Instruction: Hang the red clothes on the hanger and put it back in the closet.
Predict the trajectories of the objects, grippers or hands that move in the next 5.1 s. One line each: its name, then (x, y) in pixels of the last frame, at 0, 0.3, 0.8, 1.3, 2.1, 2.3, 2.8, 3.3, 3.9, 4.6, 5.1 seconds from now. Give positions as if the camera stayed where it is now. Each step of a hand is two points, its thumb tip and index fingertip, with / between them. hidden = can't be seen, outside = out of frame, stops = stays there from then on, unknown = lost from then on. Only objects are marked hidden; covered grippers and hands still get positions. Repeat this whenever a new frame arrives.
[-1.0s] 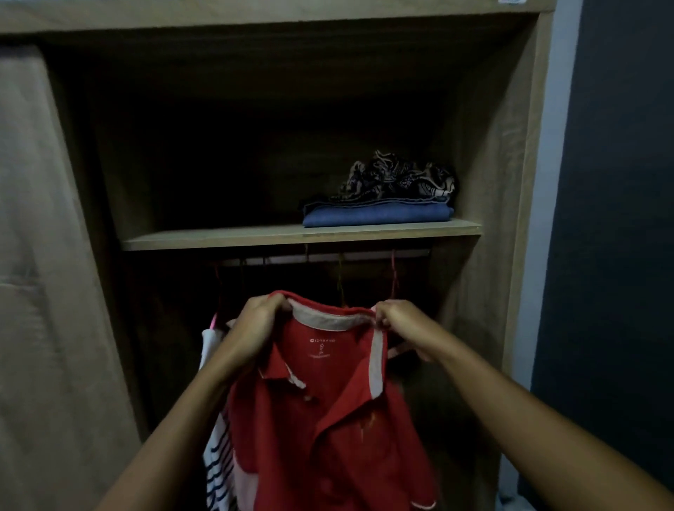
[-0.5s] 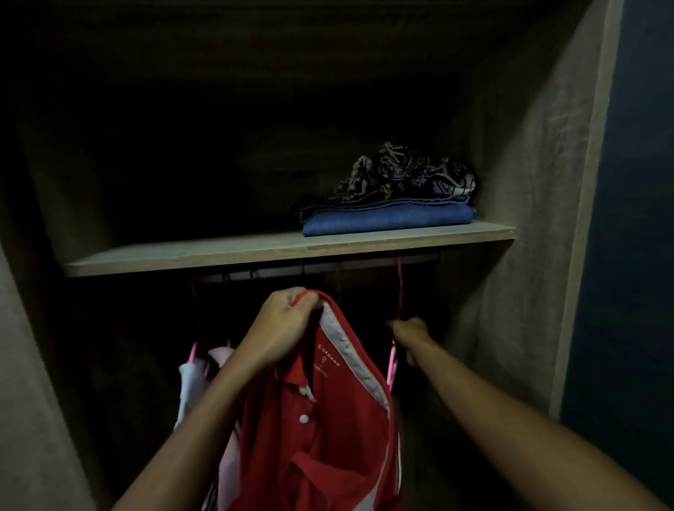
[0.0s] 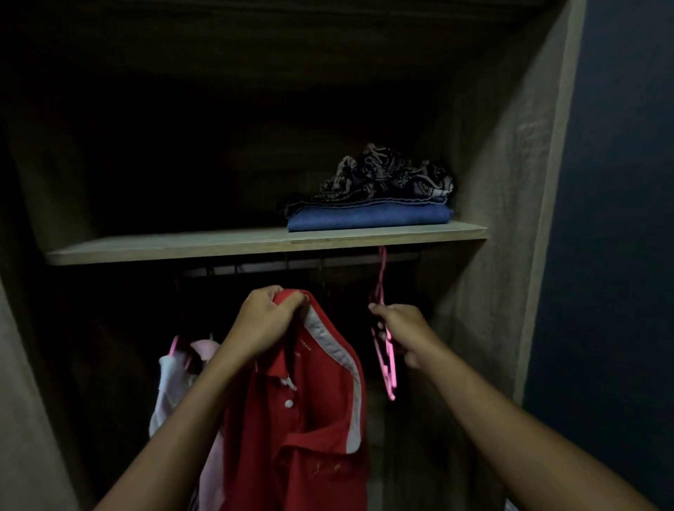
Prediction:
red polo shirt: (305, 421) (328, 451) (388, 491) outside outside outside outside outside (512, 500) (426, 463) (402, 442)
pink plastic hanger: (384, 332) (421, 373) (498, 390) (564, 271) (484, 414) (498, 413) (495, 388) (476, 378) (431, 366) (389, 341) (376, 295)
orange garment on yellow hanger: hidden hidden hidden hidden outside outside outside outside (402, 452) (346, 410) (342, 438)
left hand: (300, 292)/(291, 312) (323, 301)/(317, 320) (378, 301)/(358, 329) (453, 279)/(439, 274) (417, 376)/(403, 370) (431, 377)/(401, 379) (393, 378)/(369, 382) (377, 354)/(388, 342) (357, 359)/(348, 329) (371, 352)/(359, 336) (331, 370)/(327, 337)
right hand: (370, 306)/(372, 317) (413, 372)/(411, 384) (529, 380)/(537, 437) (631, 299)/(564, 329) (486, 417)/(507, 414) (493, 411)/(525, 420) (597, 415)/(563, 393) (583, 383)/(600, 422) (470, 369)/(497, 396) (414, 348)/(426, 370) (391, 314)/(397, 325)

